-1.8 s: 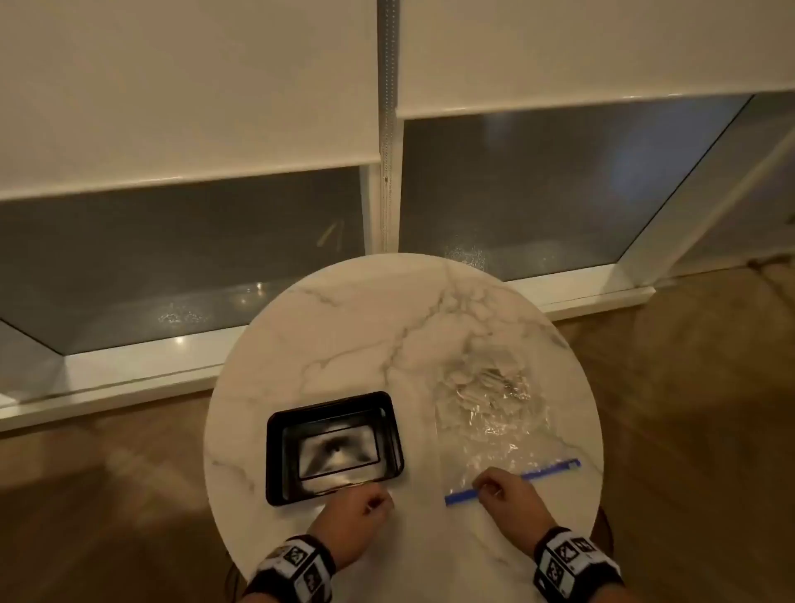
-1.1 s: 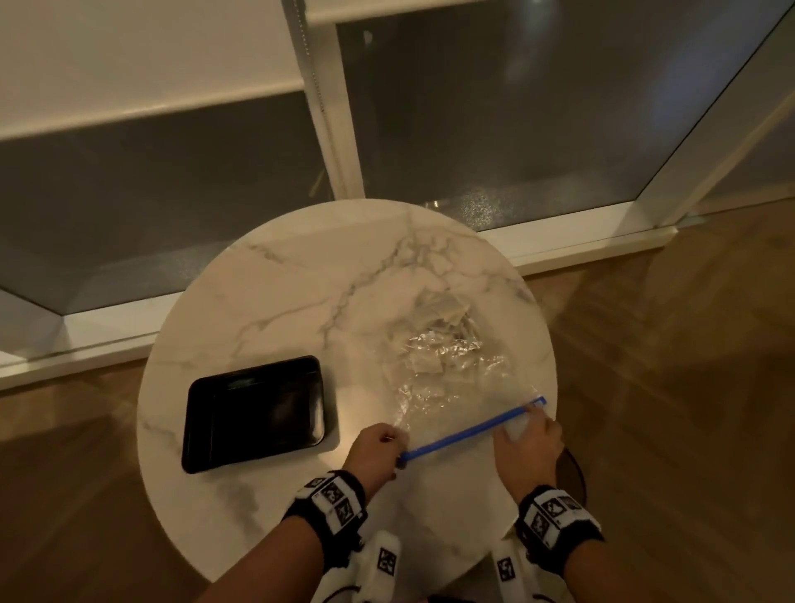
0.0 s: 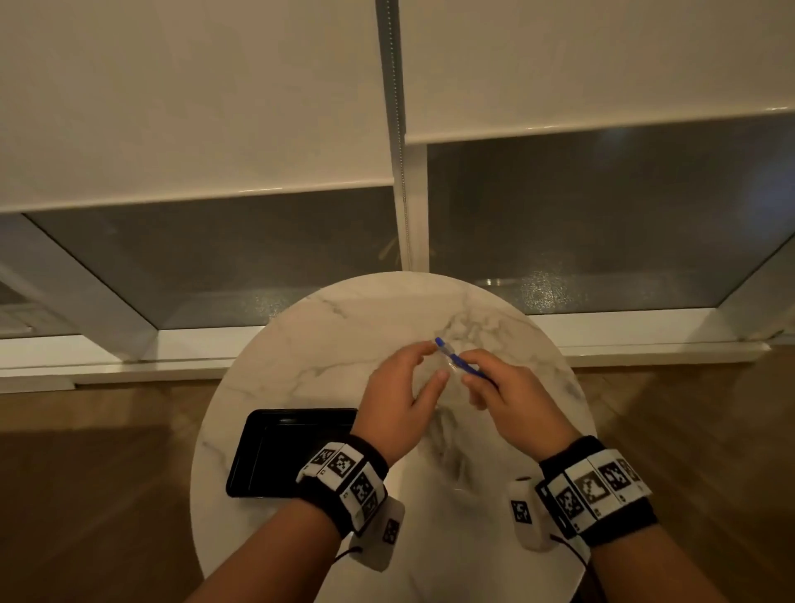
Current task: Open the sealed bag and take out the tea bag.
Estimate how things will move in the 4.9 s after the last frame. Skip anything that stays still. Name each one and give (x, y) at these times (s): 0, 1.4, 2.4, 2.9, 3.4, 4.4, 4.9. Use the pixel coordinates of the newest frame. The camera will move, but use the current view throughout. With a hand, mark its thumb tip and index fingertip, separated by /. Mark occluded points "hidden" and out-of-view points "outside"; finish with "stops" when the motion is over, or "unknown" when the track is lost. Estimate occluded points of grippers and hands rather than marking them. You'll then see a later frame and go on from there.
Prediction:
clear zip bag with blue seal: (452, 410) (463, 414) (493, 419) (489, 414) (491, 409) (487, 423) (478, 413)
left hand: (443, 370)/(438, 346) (398, 421)/(399, 419) (449, 448)/(462, 435) (456, 440)/(463, 432) (464, 445)/(471, 448) (439, 451)/(459, 408) (445, 477)/(464, 415)
right hand: (466, 377)/(450, 368) (558, 416)/(554, 419) (564, 438)/(561, 439) (521, 431)/(561, 432) (504, 427)/(497, 439) (493, 467)/(493, 512) (485, 419)/(501, 415)

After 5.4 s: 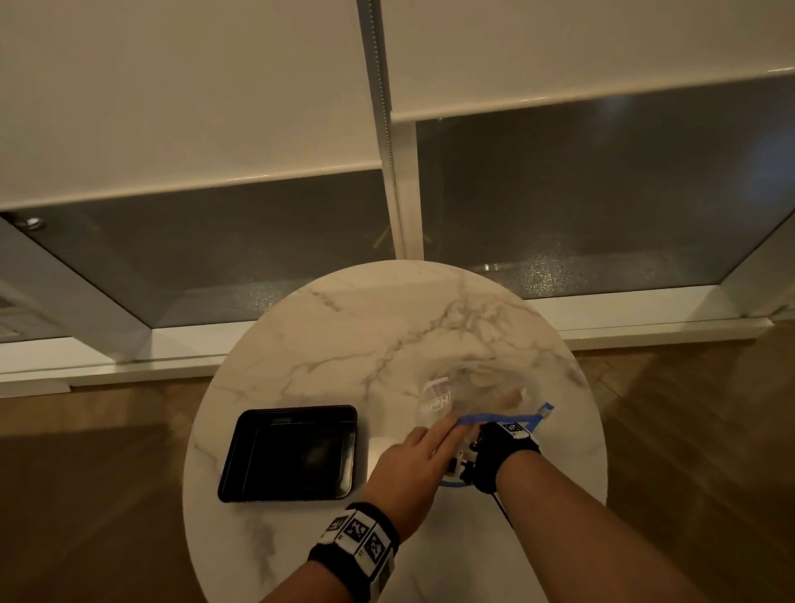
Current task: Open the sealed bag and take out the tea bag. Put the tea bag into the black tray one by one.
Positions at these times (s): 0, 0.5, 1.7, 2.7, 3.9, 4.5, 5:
clear zip bag with blue seal: (475, 398) (468, 391) (460, 376) (467, 377) stops
black plastic tray: (289, 454) (289, 454) (289, 454) (289, 454) (289, 454) (291, 450) (309, 432)
bunch of white tea bags: hidden hidden hidden (494, 469) (406, 515) (390, 532) (390, 532)
left hand: (423, 490)/(459, 426) (429, 485)/(461, 423) (424, 458)/(441, 404) (427, 437)/(435, 451) (372, 517)/(372, 496) (288, 510)/(313, 492) (315, 479)/(333, 466)
right hand: (523, 442)/(455, 415) (460, 397)/(446, 408) (447, 392)/(448, 383) (490, 464)/(481, 446) (431, 518)/(434, 509) (418, 505)/(423, 489) (406, 506)/(420, 501)

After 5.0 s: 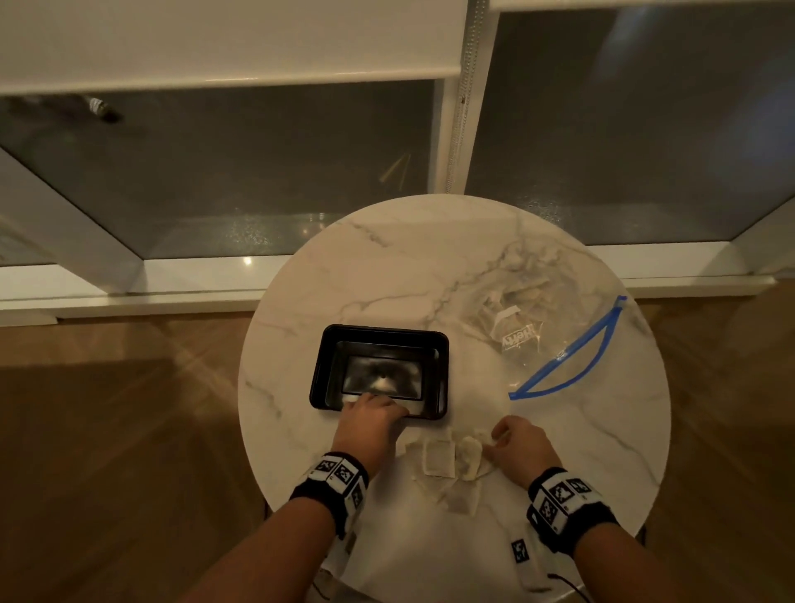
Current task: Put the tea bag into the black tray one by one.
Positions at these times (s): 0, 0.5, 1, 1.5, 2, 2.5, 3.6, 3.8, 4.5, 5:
white tea bag: hidden (479, 438) (420, 370) (350, 353) (342, 346) (341, 339) stops
white tea bag: (439, 456) (439, 456) (439, 456) (439, 456) (439, 456) (439, 456) (439, 456) (439, 456) (440, 447) (427, 433)
left hand: (394, 417)/(407, 405) (378, 407)/(402, 392) (380, 396)/(388, 394) (337, 350)/(342, 353) (307, 363)/(308, 350) (308, 364)/(313, 354) (357, 405)/(356, 405) (402, 446)/(407, 446) (434, 448)/(432, 444) (418, 428)/(427, 421)
right hand: (480, 444)/(494, 439) (478, 437)/(490, 443) (431, 367)/(432, 361) (362, 351)/(363, 344) (355, 347)/(354, 343) (352, 339)/(353, 338) (463, 384)/(460, 387) (503, 438)/(502, 435) (476, 466)/(485, 454) (474, 418)/(475, 425)

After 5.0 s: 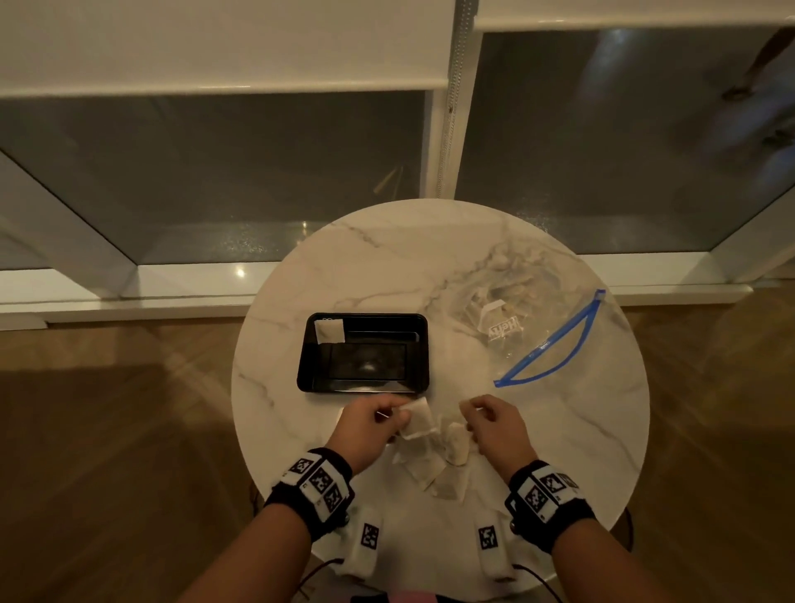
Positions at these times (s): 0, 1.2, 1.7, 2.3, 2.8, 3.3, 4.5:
white tea bag: (416, 418) (331, 344) (331, 342) (332, 337) stops
left hand: (407, 413)/(416, 406) (296, 367)/(292, 355) (300, 369)/(302, 359) (298, 369)/(301, 359) (299, 364)/(294, 352) (389, 410)/(389, 413) (404, 449)/(394, 429)
right hand: (461, 405)/(462, 411) (340, 344)/(338, 342) (341, 346)/(342, 340) (337, 338)/(343, 335) (351, 334)/(353, 328) (450, 367)/(451, 365) (431, 465)/(437, 457)

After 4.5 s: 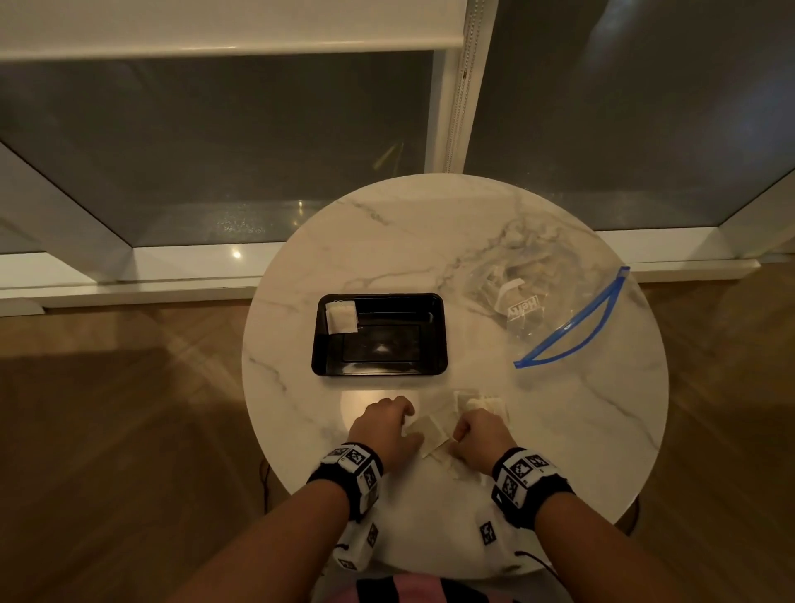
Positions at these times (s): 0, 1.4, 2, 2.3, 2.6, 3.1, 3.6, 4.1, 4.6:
white tea bag: (429, 431) (344, 345) (342, 335) (343, 331) stops
left hand: (422, 431)/(411, 411) (331, 344)/(331, 341) (311, 351)/(315, 335) (314, 351)/(316, 336) (314, 349)/(316, 334) (314, 350)/(314, 337) (316, 351)/(312, 336) (379, 387)/(377, 388) (411, 438)/(405, 408)
right hand: (449, 446)/(456, 439) (355, 347)/(354, 343) (350, 338)/(351, 333) (351, 334)/(356, 328) (353, 329)/(357, 323) (350, 326)/(357, 321) (362, 321)/(366, 315) (446, 360)/(444, 358) (498, 428)/(499, 425)

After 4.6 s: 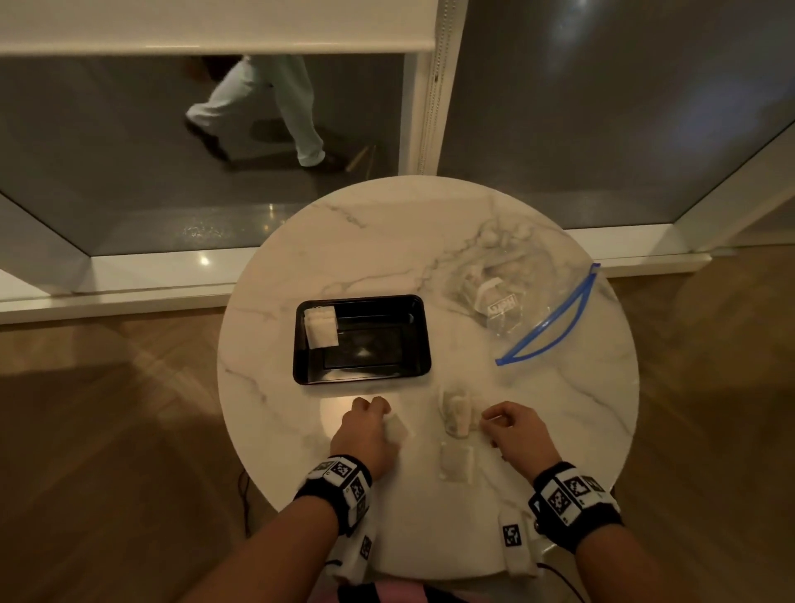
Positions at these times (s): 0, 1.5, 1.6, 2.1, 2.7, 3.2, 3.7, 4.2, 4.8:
white tea bag: (395, 429) (338, 390) (334, 382) (324, 340) stops
left hand: (397, 441)/(389, 411) (329, 380)/(327, 384) (323, 372)/(321, 376) (299, 367)/(292, 359) (299, 368)/(291, 362) (300, 370)/(292, 363) (297, 369)/(288, 361) (334, 354)/(332, 351) (467, 445)/(444, 426)
right hand: (483, 426)/(483, 422) (350, 387)/(349, 387) (348, 377)/(347, 378) (335, 332)/(336, 334) (332, 335)/(331, 332) (330, 331)/(334, 327) (338, 319)/(338, 319) (418, 321)/(414, 320) (490, 417)/(491, 391)

